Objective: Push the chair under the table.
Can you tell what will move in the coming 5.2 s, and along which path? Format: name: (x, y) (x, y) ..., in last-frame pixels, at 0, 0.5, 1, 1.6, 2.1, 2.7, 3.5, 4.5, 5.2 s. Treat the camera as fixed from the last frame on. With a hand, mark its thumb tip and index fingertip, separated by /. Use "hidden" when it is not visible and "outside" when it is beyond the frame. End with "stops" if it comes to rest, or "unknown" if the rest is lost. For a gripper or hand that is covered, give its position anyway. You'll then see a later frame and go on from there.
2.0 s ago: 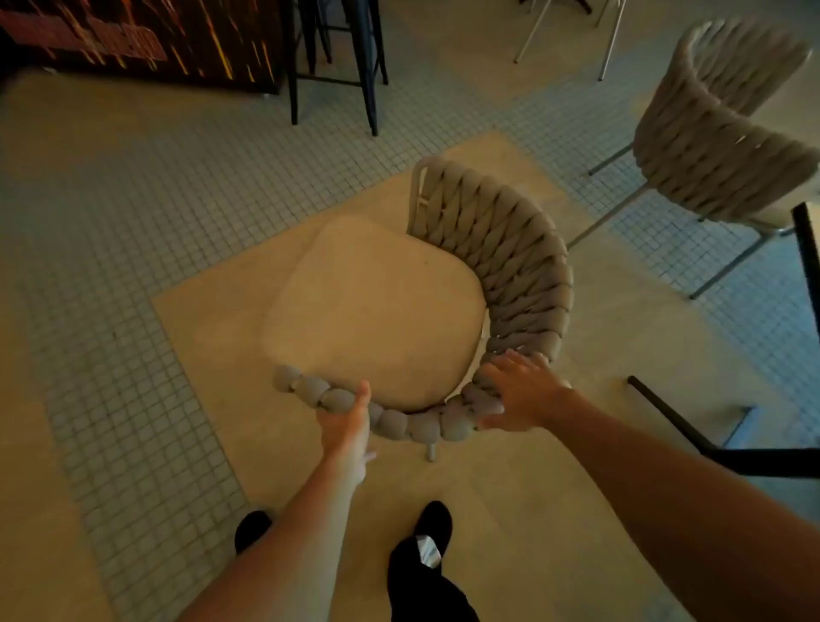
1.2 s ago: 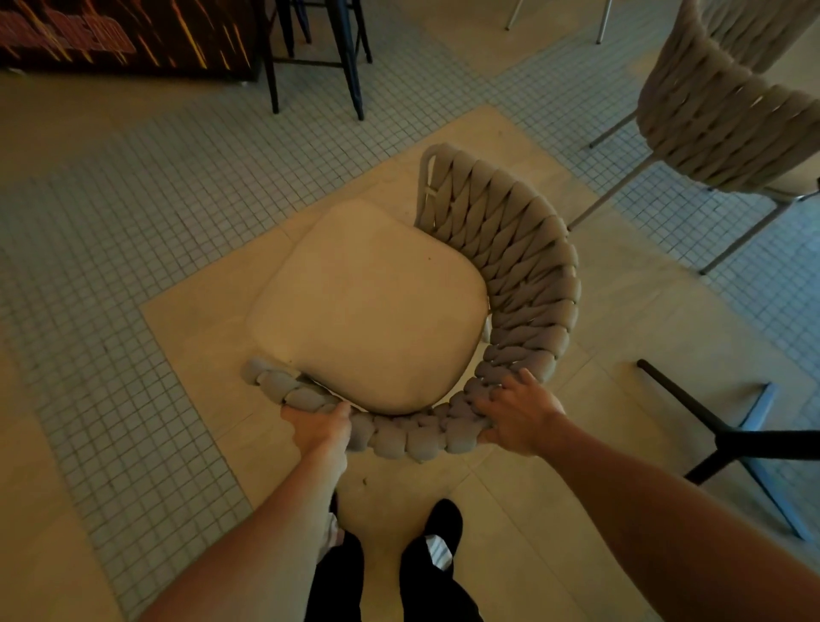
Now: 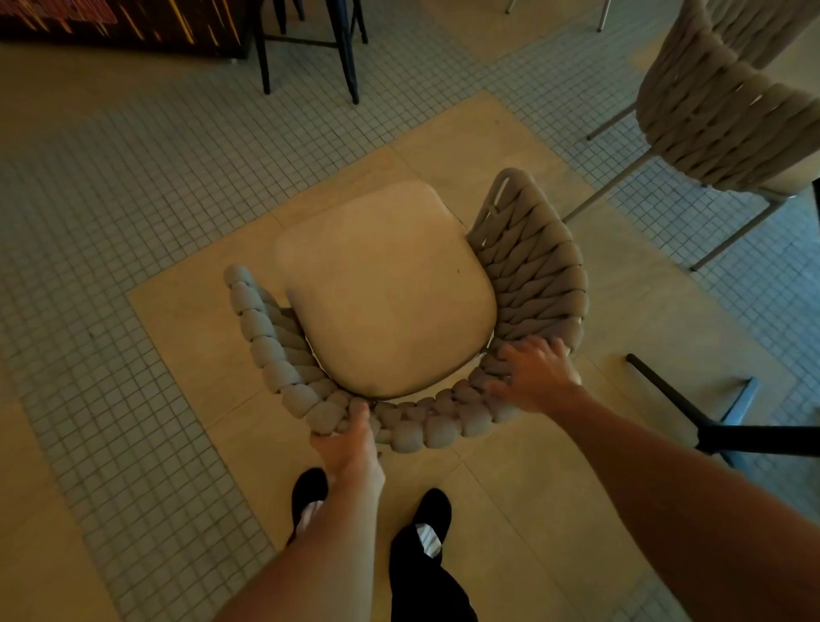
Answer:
woven-back beige chair: (404, 312) (406, 312) (403, 317) (410, 325) (423, 323) (435, 328) (430, 351) (446, 357) (530, 376)
left hand: (366, 399)/(324, 420) (382, 412)/(344, 421) (352, 414)/(314, 414) (303, 381)/(274, 364) (306, 343)/(281, 316) (313, 296)/(304, 266) (337, 256)/(354, 225) (365, 256)/(382, 236) (467, 271)/(479, 252)
right hand: (482, 382)/(500, 358) (532, 343)/(562, 336) (530, 370)/(549, 364) (491, 430)/(516, 437) (462, 444)/(484, 461) (413, 461)/(430, 484) (318, 429)/(318, 456) (323, 387)/(319, 397) (437, 403)/(428, 429)

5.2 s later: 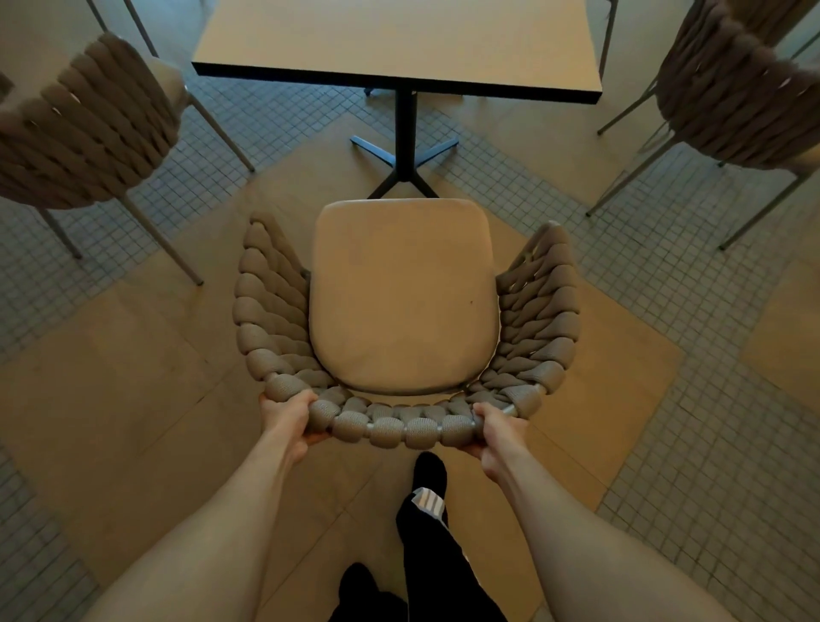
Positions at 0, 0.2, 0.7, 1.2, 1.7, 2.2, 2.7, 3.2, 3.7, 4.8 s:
woven-back beige chair: (405, 318) (405, 298) (408, 260) (411, 253) (411, 249) (313, 188) stops
left hand: (319, 397)/(289, 385) (322, 359)/(295, 349) (324, 290)/(304, 284) (328, 278)/(307, 276) (327, 276)/(298, 277) (293, 279)/(258, 254) (128, 296)/(82, 275) outside outside outside
right hand: (469, 410)/(489, 414) (466, 373)/(484, 378) (458, 311)/(477, 320) (459, 299)/(475, 311) (452, 301)/(488, 316) (358, 292)/(386, 253) (182, 307)/(210, 250) (36, 301)/(69, 244) outside outside

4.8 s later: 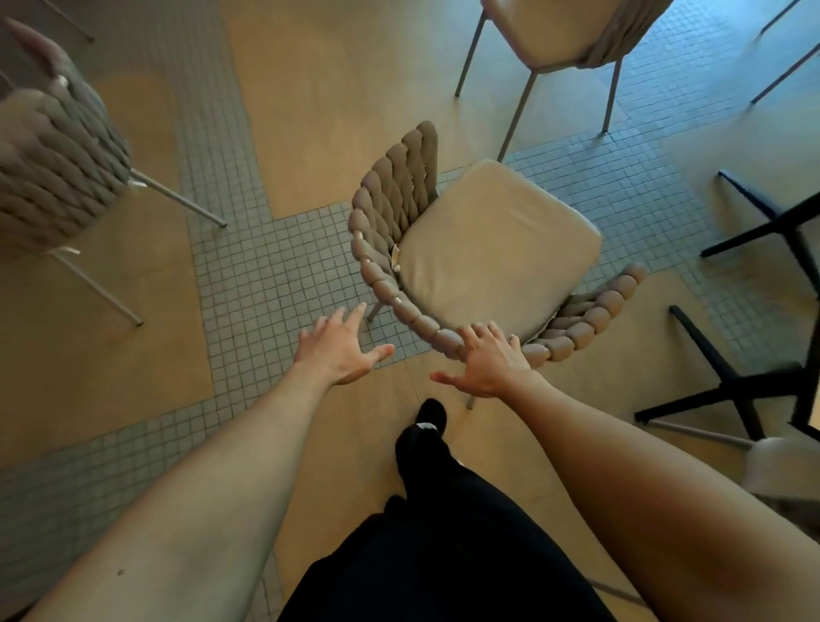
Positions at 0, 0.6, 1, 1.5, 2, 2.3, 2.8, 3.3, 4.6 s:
woven-back beige chair: (484, 263) (483, 267) (479, 272) (478, 272) (489, 276) (489, 275) (486, 279) (481, 271) (505, 240)
left hand: (393, 343)/(360, 299) (383, 254)/(354, 262) (384, 271)/(363, 257) (367, 237)/(356, 219) (382, 211)/(378, 192) (394, 216)/(372, 204) (383, 226)/(375, 208) (388, 186)/(388, 165) (443, 118)/(453, 107)
right hand: (429, 373)/(457, 332) (419, 333)/(452, 316) (414, 336)/(439, 337) (378, 304)/(407, 313) (371, 273)/(397, 293) (445, 287)/(475, 318) (438, 329)/(451, 350) (404, 291)/(413, 311) (417, 209)/(413, 235)

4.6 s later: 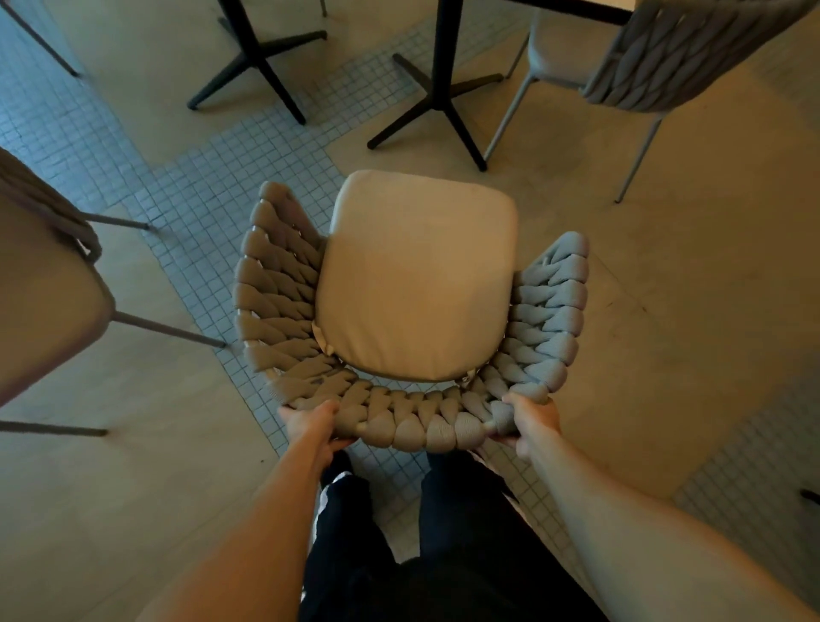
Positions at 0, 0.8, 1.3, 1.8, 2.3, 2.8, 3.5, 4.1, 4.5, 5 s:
woven-back beige chair: (414, 298) (408, 295) (407, 290) (404, 263) (403, 225) (406, 184) (418, 167) (420, 164) (428, 146) (428, 146)
left hand: (339, 406)/(308, 399) (311, 402)/(262, 394) (344, 433)/(339, 405) (335, 394)/(329, 375) (331, 317)/(326, 304) (345, 243)/(341, 234) (365, 212)/(361, 202) (349, 181)/(335, 157) (277, 177)/(248, 155) (138, 204)/(95, 194)
right hand: (497, 399)/(518, 396) (459, 423)/(512, 411) (404, 453)/(424, 425) (394, 414)/(414, 391) (387, 332)/(408, 315) (400, 253)/(417, 240) (417, 221)/(432, 212) (393, 195)/(416, 170) (324, 188)/(333, 151) (195, 192)/(192, 149)

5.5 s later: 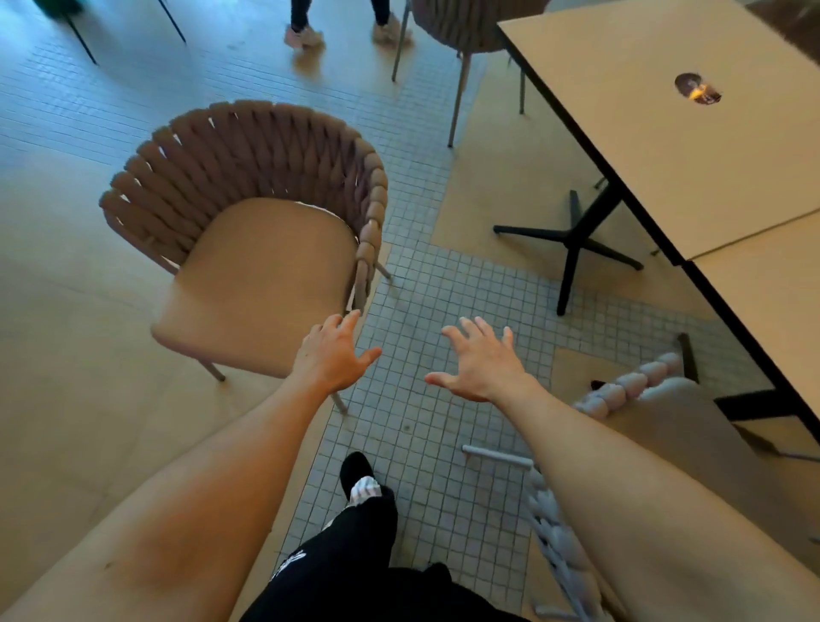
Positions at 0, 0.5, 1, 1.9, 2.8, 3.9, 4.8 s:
left hand: (380, 346)/(354, 308) (375, 264)/(345, 235) (392, 218)/(354, 207) (396, 226)/(362, 225) (348, 261)/(351, 244) (373, 245)/(343, 244) (327, 275)/(328, 269)
right hand: (425, 373)/(446, 324) (397, 264)/(410, 225) (403, 191)/(398, 160) (388, 177)/(351, 166) (383, 193)/(366, 185) (373, 180)/(338, 185) (364, 192)/(350, 186)

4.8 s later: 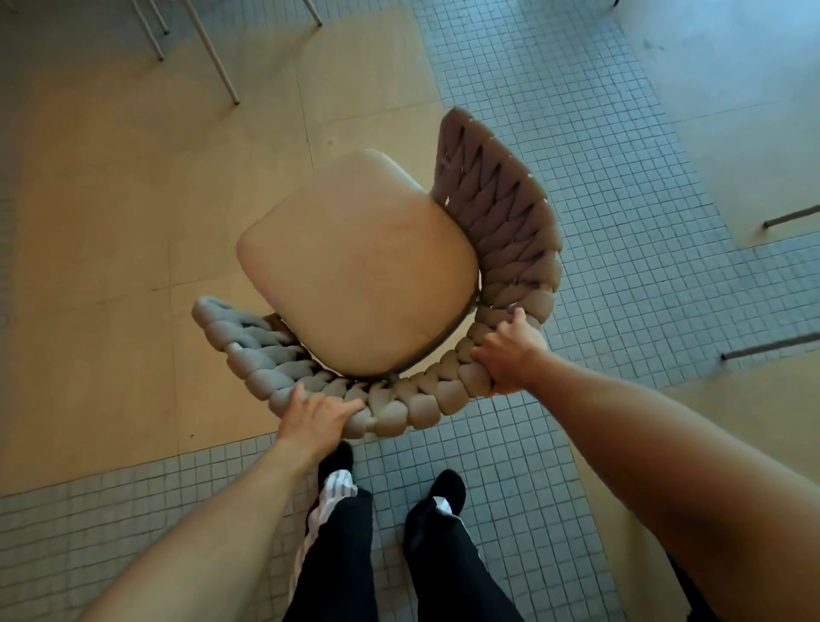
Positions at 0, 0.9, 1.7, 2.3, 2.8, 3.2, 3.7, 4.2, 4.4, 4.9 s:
woven-back beige chair: (384, 272) (365, 286) (361, 284) (365, 281) (365, 276) (359, 273) (365, 271) (352, 265) (351, 266) (331, 253)
left hand: (339, 417)/(354, 407) (237, 384)/(268, 365) (352, 416)/(367, 398) (276, 371)/(296, 366) (238, 312)/(268, 317) (248, 306)/(282, 284) (246, 268)/(217, 239) (239, 245)/(228, 213) (243, 227)/(238, 196) (259, 271)/(265, 224)
right hand: (483, 386)/(488, 356) (376, 431)/(391, 396) (486, 397)/(486, 353) (397, 435)/(425, 393) (321, 423)/(370, 398) (353, 359)/(403, 350) (393, 390)/(427, 413) (356, 403)/(388, 417) (333, 399)/(364, 413) (367, 376)/(434, 392)

